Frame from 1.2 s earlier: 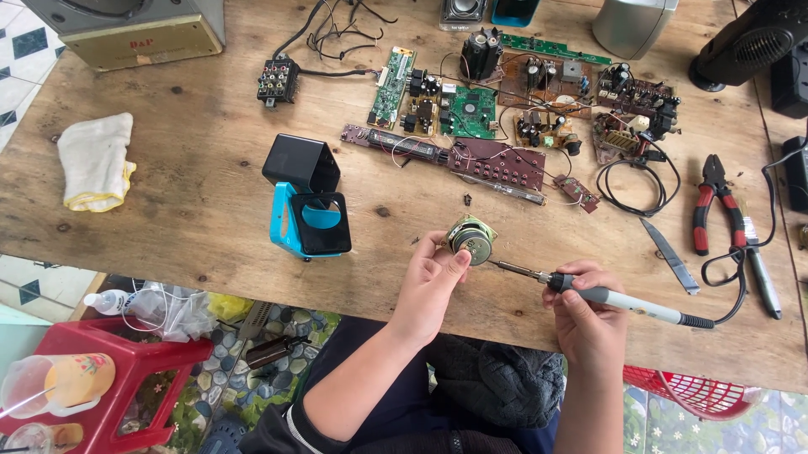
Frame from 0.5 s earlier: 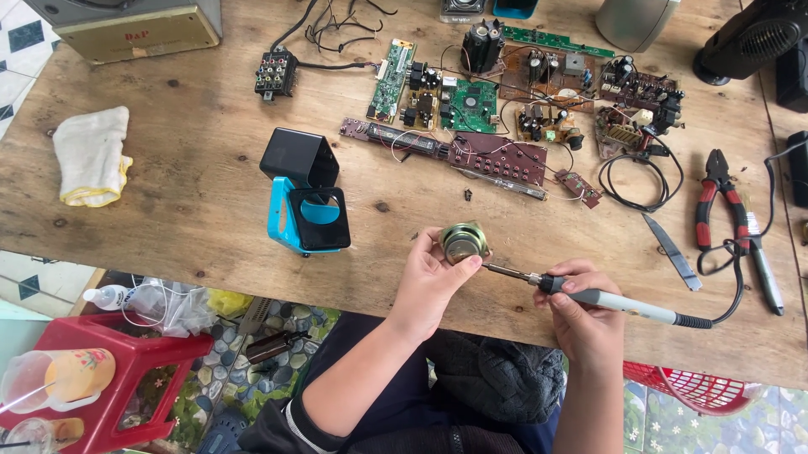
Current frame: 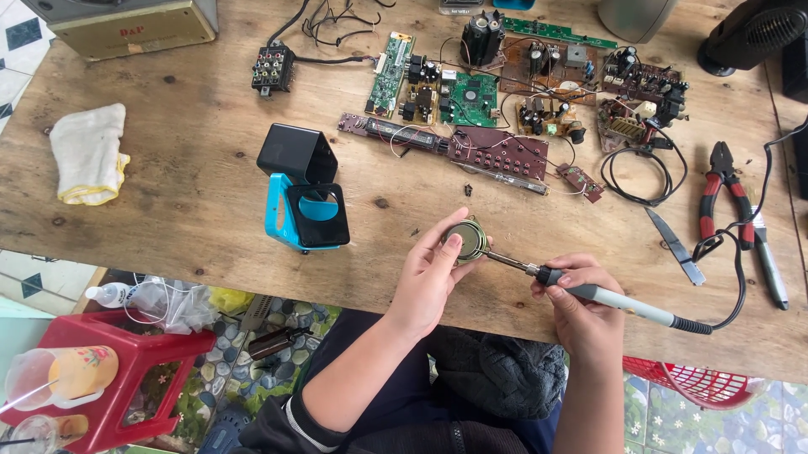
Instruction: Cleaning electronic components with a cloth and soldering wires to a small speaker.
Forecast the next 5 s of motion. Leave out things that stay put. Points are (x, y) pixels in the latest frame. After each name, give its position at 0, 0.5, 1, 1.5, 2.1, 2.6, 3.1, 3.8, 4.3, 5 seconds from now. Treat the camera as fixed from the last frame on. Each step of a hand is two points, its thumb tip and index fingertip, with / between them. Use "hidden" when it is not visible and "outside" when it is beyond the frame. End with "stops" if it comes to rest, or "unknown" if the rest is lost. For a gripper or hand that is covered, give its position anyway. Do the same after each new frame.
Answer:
small round metal speaker: (466, 240) (468, 239) (475, 241) (481, 248) (475, 243) (459, 232) (478, 243) (482, 252) (478, 242) (479, 244)
gray soldering iron: (597, 294) (595, 294) (599, 294) (610, 292) (611, 286) (605, 287) (603, 288) (614, 288) (623, 281) (630, 281)
left hand: (457, 237)/(465, 209) (452, 245)/(462, 210) (459, 263)/(469, 211) (463, 272)/(479, 218) (460, 262)/(464, 212) (455, 255)/(451, 206) (465, 262)/(479, 216) (462, 265)/(480, 219) (463, 263)/(476, 217) (482, 265)/(478, 221)
right hand: (552, 288)/(565, 287) (546, 289)/(559, 286) (550, 287)/(562, 285) (563, 284)/(577, 283) (569, 276)/(581, 276) (562, 280)/(574, 278) (560, 281)/(572, 275) (575, 283)/(587, 279) (596, 275)/(606, 271) (603, 276)/(614, 275)

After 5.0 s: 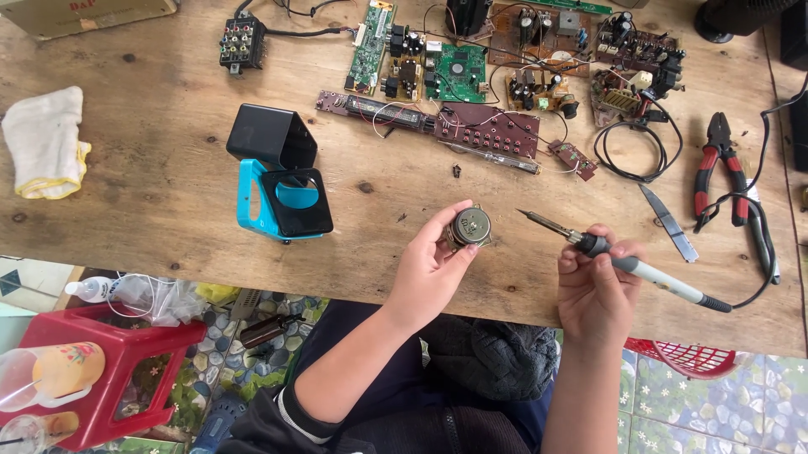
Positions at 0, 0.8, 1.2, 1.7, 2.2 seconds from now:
small round metal speaker: (470, 227) (471, 230) (482, 245) stops
left hand: (473, 249)/(468, 203) (462, 228)/(470, 205) (473, 245)/(482, 217) (486, 257)/(480, 212) (476, 248)/(468, 221)
right hand: (598, 257)/(609, 255) (577, 260)/(588, 253) (589, 256)/(599, 251) (600, 253)/(595, 242) (578, 261)/(575, 249)

